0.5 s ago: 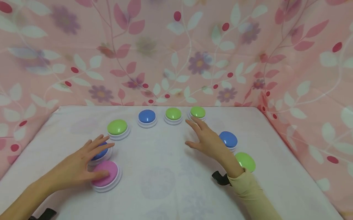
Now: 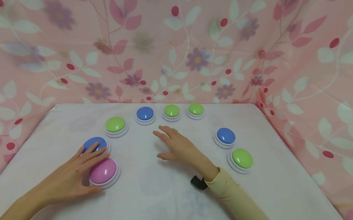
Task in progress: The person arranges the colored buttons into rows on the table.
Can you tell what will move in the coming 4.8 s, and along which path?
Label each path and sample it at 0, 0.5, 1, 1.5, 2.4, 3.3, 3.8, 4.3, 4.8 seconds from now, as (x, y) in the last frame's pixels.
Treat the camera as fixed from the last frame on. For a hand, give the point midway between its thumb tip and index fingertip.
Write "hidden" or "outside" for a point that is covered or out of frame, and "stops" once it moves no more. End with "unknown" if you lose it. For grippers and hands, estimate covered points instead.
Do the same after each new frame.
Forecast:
pink button with white base: (104, 173) (104, 173) (103, 172) (103, 172) (113, 156) (133, 134) (137, 132) (138, 138) (138, 138)
left hand: (104, 175) (105, 175) (105, 175) (105, 175) (114, 158) (133, 135) (138, 132) (138, 138) (138, 138)
right hand: (154, 145) (121, 175) (115, 182) (116, 183) (121, 167) (138, 144) (142, 141) (143, 146) (143, 146)

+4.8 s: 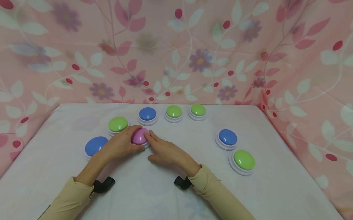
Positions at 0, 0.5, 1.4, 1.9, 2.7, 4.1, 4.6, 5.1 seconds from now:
green button with white base: (118, 126) (118, 126) (118, 126) (118, 126) (119, 126) (121, 113) (134, 115) (154, 121)
left hand: (141, 138) (141, 138) (131, 129) (116, 124) (114, 127) (116, 116) (129, 118) (150, 123)
right hand: (145, 146) (144, 146) (136, 135) (123, 127) (120, 131) (124, 117) (137, 121) (157, 126)

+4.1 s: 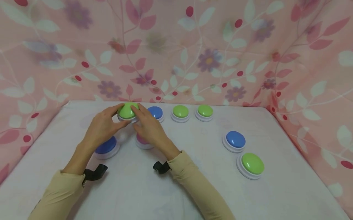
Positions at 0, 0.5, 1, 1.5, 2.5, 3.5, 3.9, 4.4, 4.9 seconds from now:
green button with white base: (129, 112) (141, 114) (161, 120) (173, 132) (172, 137) stops
left hand: (124, 114) (136, 117) (157, 122) (170, 133) (167, 140) (167, 139) (161, 136) (137, 132) (105, 141)
right hand: (131, 116) (144, 120) (164, 126) (177, 138) (175, 145) (174, 144) (171, 140) (147, 135) (108, 146)

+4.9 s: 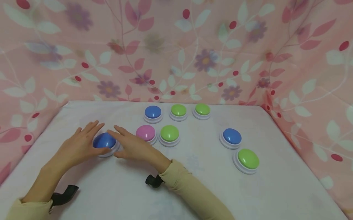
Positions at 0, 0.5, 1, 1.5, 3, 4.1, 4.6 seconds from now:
blue button with white base: (105, 144) (104, 143) (104, 143) (106, 140) (167, 112) (194, 127) (194, 131)
left hand: (105, 139) (103, 145) (104, 144) (104, 141) (166, 113) (192, 130) (192, 134)
right hand: (108, 144) (104, 153) (104, 153) (105, 150) (167, 117) (195, 131) (194, 134)

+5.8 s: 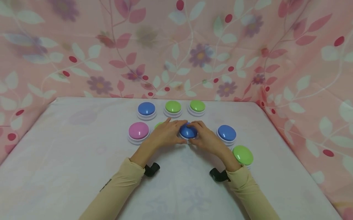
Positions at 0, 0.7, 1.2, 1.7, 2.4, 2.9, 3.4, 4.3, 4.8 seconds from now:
left hand: (186, 133) (181, 126) (171, 113) (151, 106) (143, 110) (143, 111) (143, 110) (142, 108) (147, 104)
right hand: (187, 134) (184, 128) (174, 114) (153, 105) (146, 109) (147, 110) (147, 110) (145, 107) (150, 103)

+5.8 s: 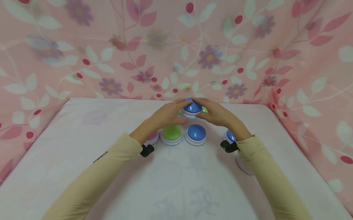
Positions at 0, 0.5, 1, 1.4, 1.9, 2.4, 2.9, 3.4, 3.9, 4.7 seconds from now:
blue button with white base: (192, 108) (209, 116) (217, 127) (218, 129) (222, 131) (219, 133) (218, 135) stops
left hand: (189, 112) (207, 122) (214, 133) (215, 135) (220, 137) (217, 137) (215, 139) (216, 140) (218, 140) (215, 137)
right hand: (193, 107) (212, 116) (219, 128) (220, 129) (224, 131) (222, 133) (220, 135) (220, 135) (222, 136) (224, 134)

